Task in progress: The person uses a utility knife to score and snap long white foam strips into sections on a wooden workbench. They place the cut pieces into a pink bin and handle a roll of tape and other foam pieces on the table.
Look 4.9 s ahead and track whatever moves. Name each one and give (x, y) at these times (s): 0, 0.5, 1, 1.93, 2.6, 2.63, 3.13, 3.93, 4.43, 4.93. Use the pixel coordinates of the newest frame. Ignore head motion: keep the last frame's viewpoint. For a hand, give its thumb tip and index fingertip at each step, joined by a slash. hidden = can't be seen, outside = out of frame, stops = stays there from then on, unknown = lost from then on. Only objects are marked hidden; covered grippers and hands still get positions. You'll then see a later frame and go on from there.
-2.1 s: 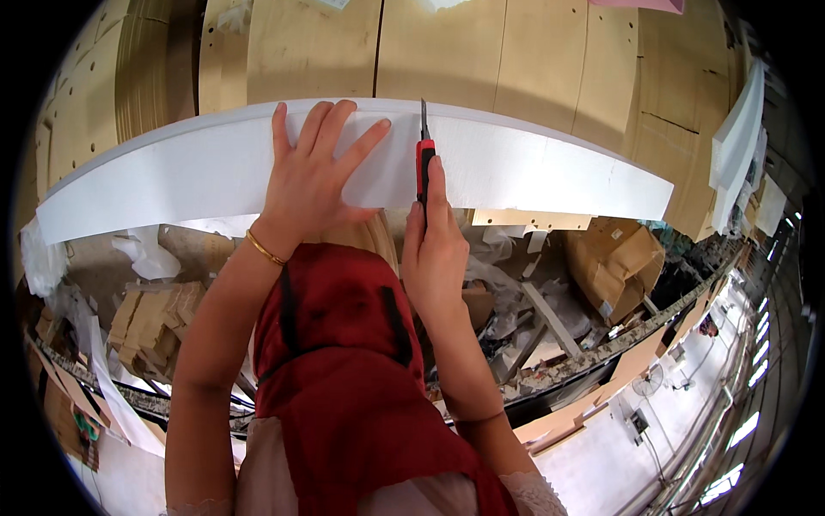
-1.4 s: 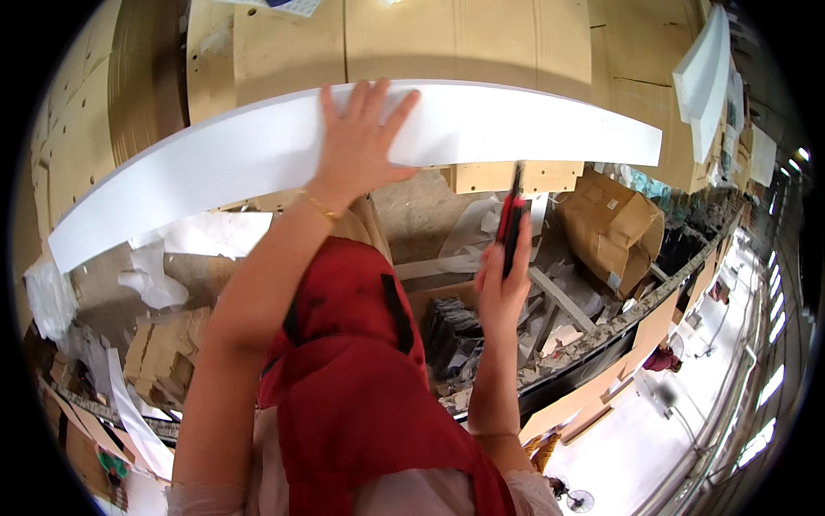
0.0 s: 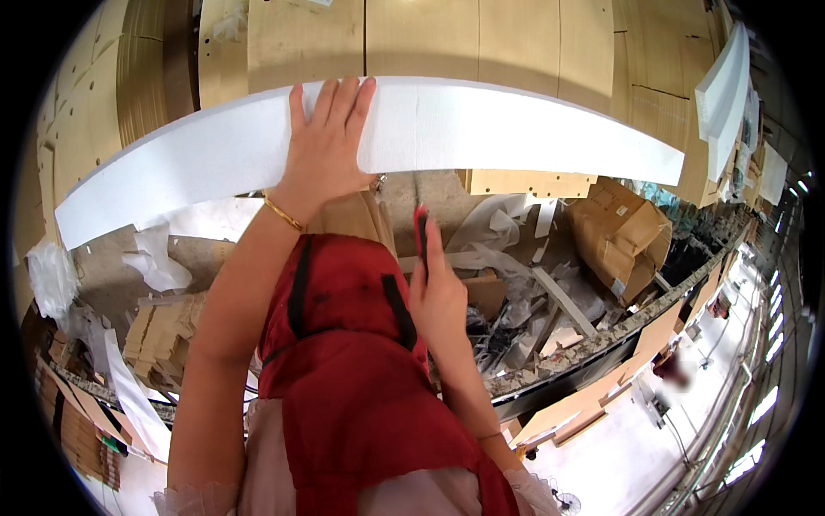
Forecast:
red and black utility knife: (420, 226) (455, 187) (376, 130) (474, 234) (326, 128) (325, 129) (362, 280) (223, 170) (223, 160) (255, 256)
left hand: (372, 164)/(371, 79) (356, 182)/(318, 78) (340, 174)/(303, 89) (412, 165)/(392, 71) (315, 173)/(284, 92) (315, 172)/(284, 92) (318, 166)/(292, 89) (218, 205)/(179, 127) (222, 191)/(192, 126) (187, 221)/(141, 146)
right hand: (420, 266)/(434, 224) (443, 233)/(469, 187) (375, 179)/(391, 118) (459, 271)/(486, 230) (332, 175)/(340, 113) (330, 175)/(338, 112) (371, 304)/(376, 258) (233, 212)/(231, 154) (231, 208)/(229, 152) (248, 295)/(263, 247)

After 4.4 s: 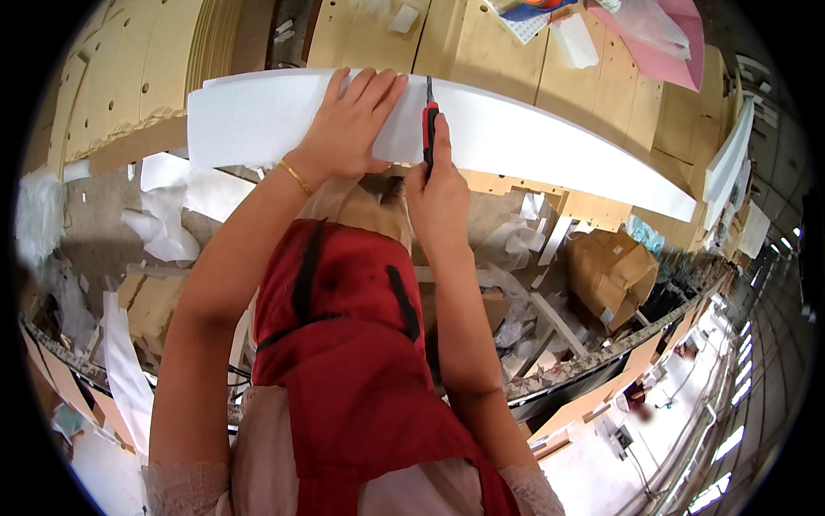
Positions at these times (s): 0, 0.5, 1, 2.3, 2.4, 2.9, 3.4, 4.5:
red and black utility knife: (429, 126) (436, 225) (307, 131) (538, 105) (522, 113) (605, 189) (436, 110) (416, 90)
stacked white foam strips: (509, 138) (509, 138) (509, 138) (491, 126) (491, 131) (550, 188) (563, 180) (574, 175)
left hand: (387, 154)/(401, 79) (335, 172)/(327, 66) (274, 170)/(263, 69) (213, 96)/(212, 86) (204, 81)/(202, 70) (345, 65)/(352, 65) (390, 66)/(392, 72) (400, 65)/(399, 67)
right hand: (417, 174)/(442, 123) (418, 262)/(451, 218) (316, 177)/(340, 117) (531, 134)/(555, 112) (514, 143)/(540, 123) (593, 199)/(605, 194) (406, 156)/(452, 114) (390, 140)/(429, 97)

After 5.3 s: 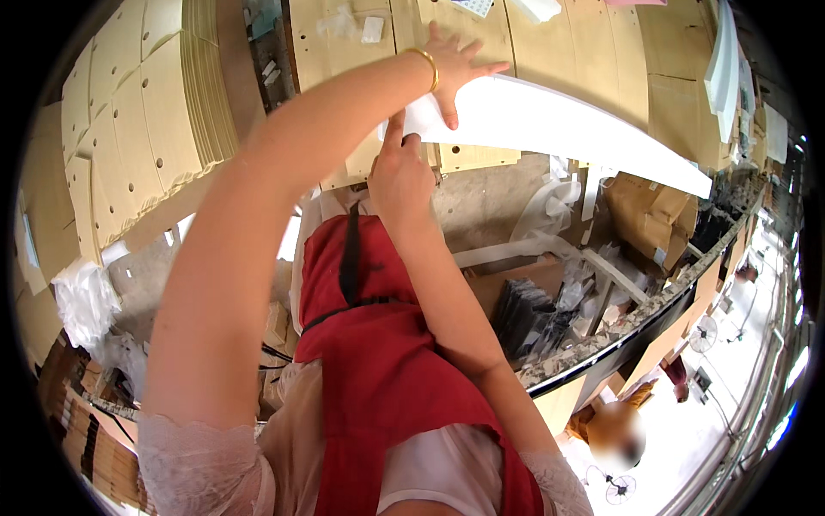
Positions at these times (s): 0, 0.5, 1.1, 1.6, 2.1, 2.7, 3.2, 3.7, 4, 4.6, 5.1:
red and black utility knife: (395, 139) (393, 165) (561, 45) (561, 27) stops
stacked white foam strips: (586, 129) (586, 129) (586, 129) (576, 115) (551, 109) (537, 109) (574, 143) (589, 156) (613, 124) (727, 280) (664, 314)
long white foam strip: hidden hidden hidden (568, 77) (568, 77) (568, 77) (563, 100) (660, 156) (724, 327) stops
left hand: (448, 124)/(507, 73) (441, 142)/(511, 112) (418, 136)/(481, 96) (389, 56)/(378, 22) (290, 44)/(310, 46) (330, 21)/(357, 27) (242, 70)/(263, 65) (270, 100)/(242, 76) (726, 308)/(733, 190) (720, 418)/(736, 396) (736, 420)/(732, 410)
right hand: (388, 161)/(408, 106) (380, 220)/(401, 168) (525, 53)/(550, 47) (509, 144)/(509, 78) (491, 143)/(491, 83) (495, 149)/(494, 82) (522, 202)/(537, 130) (579, 203)/(673, 134) (701, 255)/(767, 312) (756, 440)/(760, 414) (713, 439)/(714, 431)

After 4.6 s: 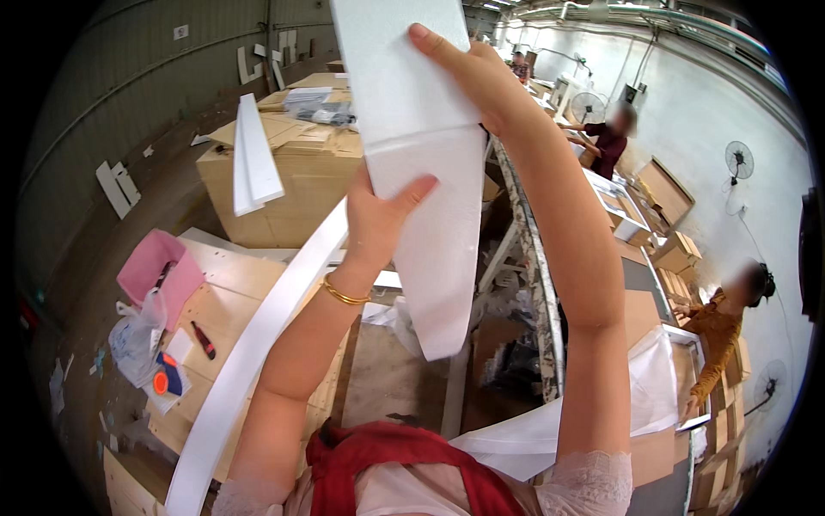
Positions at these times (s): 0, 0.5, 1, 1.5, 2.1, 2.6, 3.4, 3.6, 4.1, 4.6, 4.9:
stacked white foam strips: (425, 148) (494, 215) (491, 273) (454, 311) (443, 323) (447, 335) (326, 367) (314, 361) (278, 317) (327, 283) (338, 270)
bunch of short white foam pieces: hidden (528, 133) (564, 145) (500, 227) (516, 289) (497, 315) (218, 213) (141, 243) (157, 277) stops
left hand: (430, 172)/(402, 151) (483, 92)/(502, 101) (485, 239)/(483, 224) (452, 229)/(463, 224) (436, 268)/(439, 273) (438, 344)/(443, 333) (288, 357)/(283, 352) (262, 360)/(260, 359) (229, 312)/(216, 320) (280, 265)/(278, 263) (296, 250)/(291, 243)
right hand: (403, 39)/(414, 57) (545, 119)/(560, 109) (593, 132)/(580, 142) (507, 228)/(511, 224) (535, 276)/(526, 258) (513, 302)/(500, 291) (213, 241)/(222, 204) (148, 258)/(144, 220) (213, 283)/(219, 279) (263, 197)/(274, 202) (274, 194)/(284, 200)

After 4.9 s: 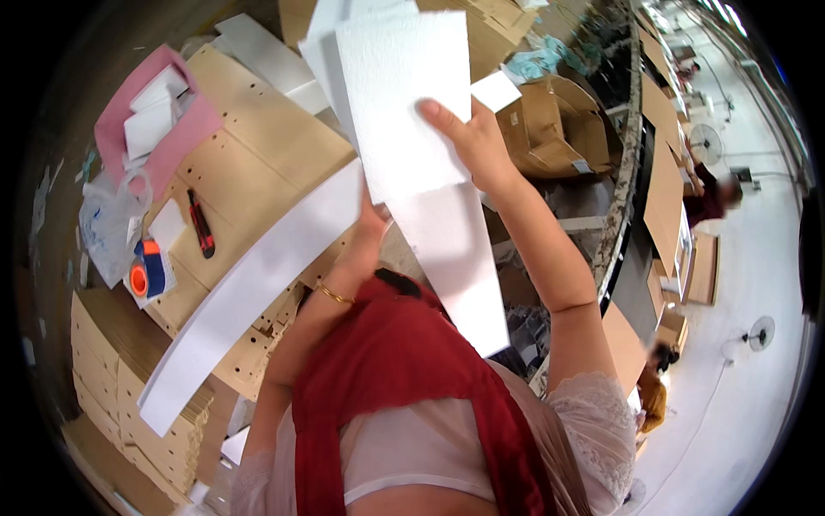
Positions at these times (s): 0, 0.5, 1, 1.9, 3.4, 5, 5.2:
red and black utility knife: (201, 223) (201, 223) (201, 223) (201, 223) hidden (280, 248) (315, 238)
stacked white foam strips: (423, 193) (454, 221) (452, 223) (447, 136) (217, 74) (150, 126) (150, 126)
bunch of short white foam pieces: (155, 116) (155, 116) (155, 116) (155, 116) (130, 145) hidden hidden
long white foam strip: (284, 252) (284, 252) (284, 252) (284, 252) (284, 252) (302, 254) (298, 259)
left hand: (401, 208)/(388, 168) (442, 241)/(436, 208) (443, 256)/(442, 232) (442, 237)/(428, 194) (120, 154)/(129, 159) (234, 367)/(213, 334) (243, 374)/(210, 335)
right hand: (415, 110)/(416, 103) (560, 43)/(515, 44) (457, 104)/(437, 112) (490, 105)/(448, 80) (236, 61)/(243, 35) (303, 247)/(291, 229) (332, 249)/(323, 228)

